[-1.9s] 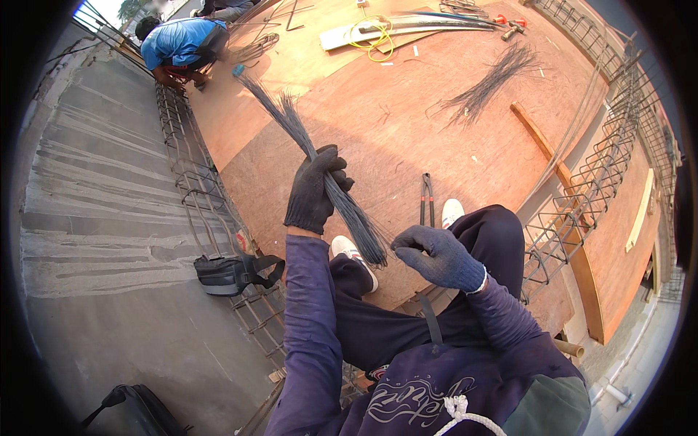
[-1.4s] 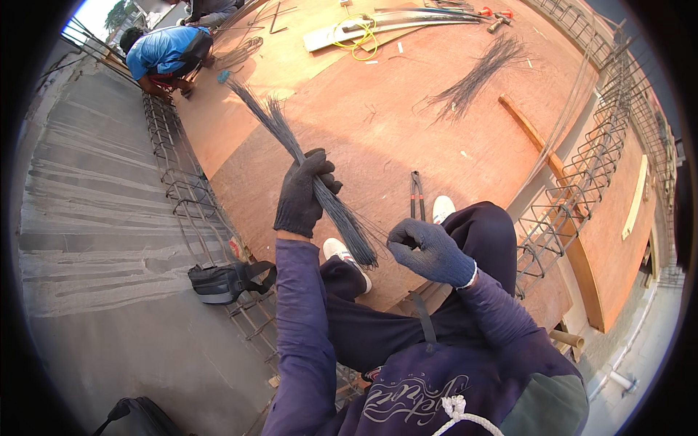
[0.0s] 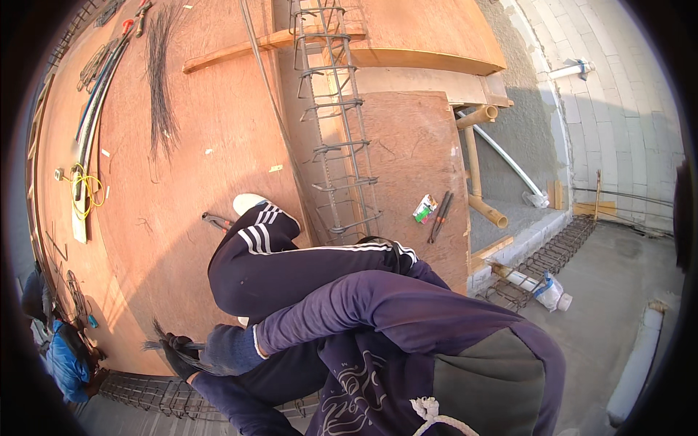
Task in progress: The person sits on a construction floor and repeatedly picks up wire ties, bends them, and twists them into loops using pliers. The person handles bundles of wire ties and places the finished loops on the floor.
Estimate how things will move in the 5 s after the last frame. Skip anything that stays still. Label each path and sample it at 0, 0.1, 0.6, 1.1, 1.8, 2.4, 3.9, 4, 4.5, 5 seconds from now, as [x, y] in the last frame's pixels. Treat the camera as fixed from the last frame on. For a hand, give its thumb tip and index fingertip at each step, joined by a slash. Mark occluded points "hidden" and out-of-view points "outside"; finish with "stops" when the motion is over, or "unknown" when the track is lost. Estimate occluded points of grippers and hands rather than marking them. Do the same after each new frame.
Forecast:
folded bundle of tie wire: [180, 348] [180, 345] [194, 354] [202, 350] [199, 294] [170, 398] stops
thin strands of tie wire: hidden hidden [218, 351] [119, 174] hidden hidden hidden hidden hidden [124, 346]
left hand: [161, 337]/[168, 334] [166, 338]/[173, 340] [174, 348]/[179, 347] [192, 344]/[196, 343] [204, 309]/[206, 304] [143, 327]/[138, 319] [186, 323]/[174, 318] [179, 320]/[168, 316] [168, 324]/[158, 320] [153, 341]/[155, 332]
right hand: [224, 366]/[222, 358] [225, 368]/[225, 361] [245, 358]/[252, 348] [173, 114]/[197, 137] [122, 331]/[130, 326] [111, 317]/[118, 311] [180, 330]/[169, 324] [178, 330]/[168, 322] [157, 325]/[153, 315] [124, 309]/[136, 314]

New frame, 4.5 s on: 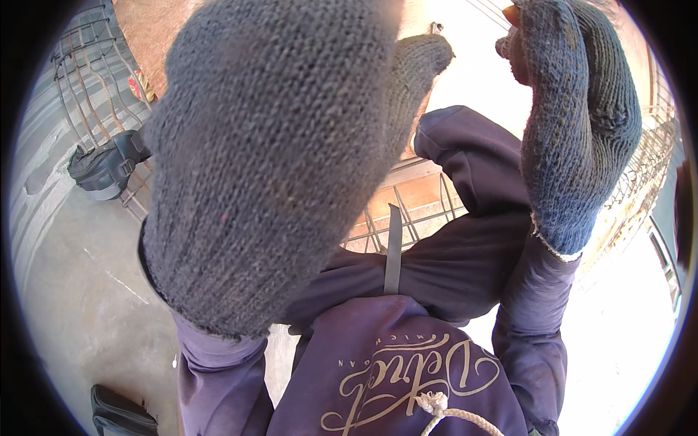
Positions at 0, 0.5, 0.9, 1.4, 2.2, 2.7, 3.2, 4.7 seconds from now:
left hand: [455, 50]/outside outside unknown

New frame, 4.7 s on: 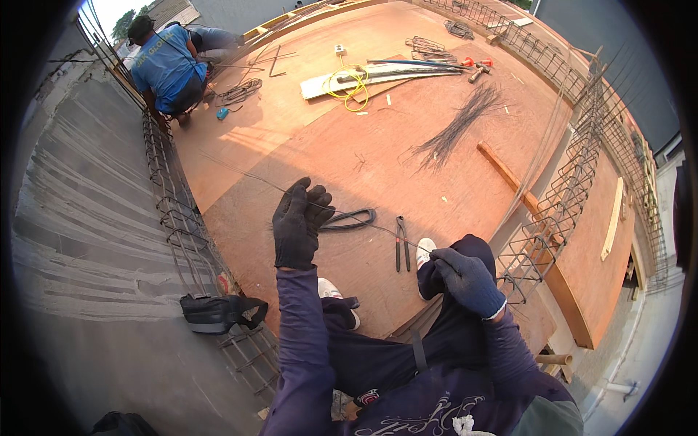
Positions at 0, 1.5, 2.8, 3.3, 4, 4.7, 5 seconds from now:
thin strands of tie wire: [325, 207] [348, 211] [322, 274] [408, 277] [436, 264] [445, 263] [448, 264]
left hand: [297, 187]/[307, 180] [294, 189]/[300, 180] [272, 225]/[255, 221] [406, 282]/[416, 270] [428, 267]/[429, 264] [439, 266]/[442, 266] [442, 267]/[444, 267]
right hand: [438, 263]/[435, 254] [457, 258]/[455, 248] [396, 292]/[400, 290] [415, 282]/[419, 280] [446, 288]/[470, 235] [439, 282]/[466, 232] [456, 271]/[472, 238]

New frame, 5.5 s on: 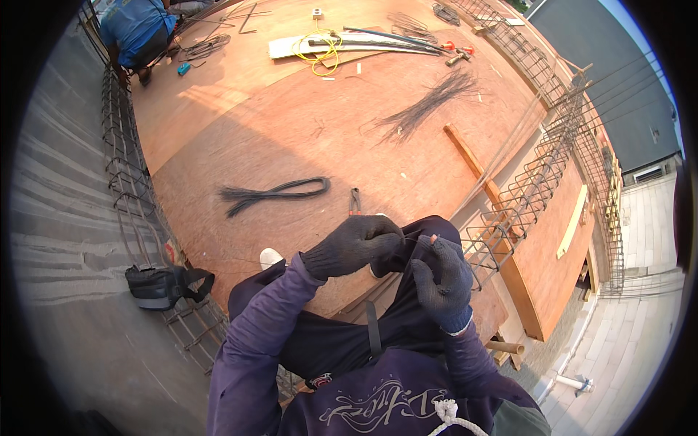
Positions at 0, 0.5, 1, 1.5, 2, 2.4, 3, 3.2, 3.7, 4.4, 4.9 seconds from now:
thin strands of tie wire: [404, 237] [402, 236] [397, 236] [399, 243] [400, 243] [394, 234] [383, 234] [379, 231] [372, 210] [380, 197] [361, 207]
left hand: [397, 242]/[401, 244] [396, 242]/[398, 235] [393, 242]/[395, 239] [393, 249]/[396, 240] [393, 255]/[396, 245] [385, 239]/[385, 231] [377, 232]/[366, 236] [377, 213]/[352, 224] [356, 188]/[328, 211] [348, 184]/[329, 210] [341, 177]/[321, 202]
right hand: [414, 264]/[431, 236] [409, 251]/[428, 217] [422, 247]/[431, 225] [410, 247]/[419, 221] [409, 251]/[418, 229] [443, 239]/[455, 215] [416, 248]/[419, 235] [420, 258]/[423, 249] [431, 244]/[431, 236] [439, 193]/[439, 188] [422, 222]/[429, 222]

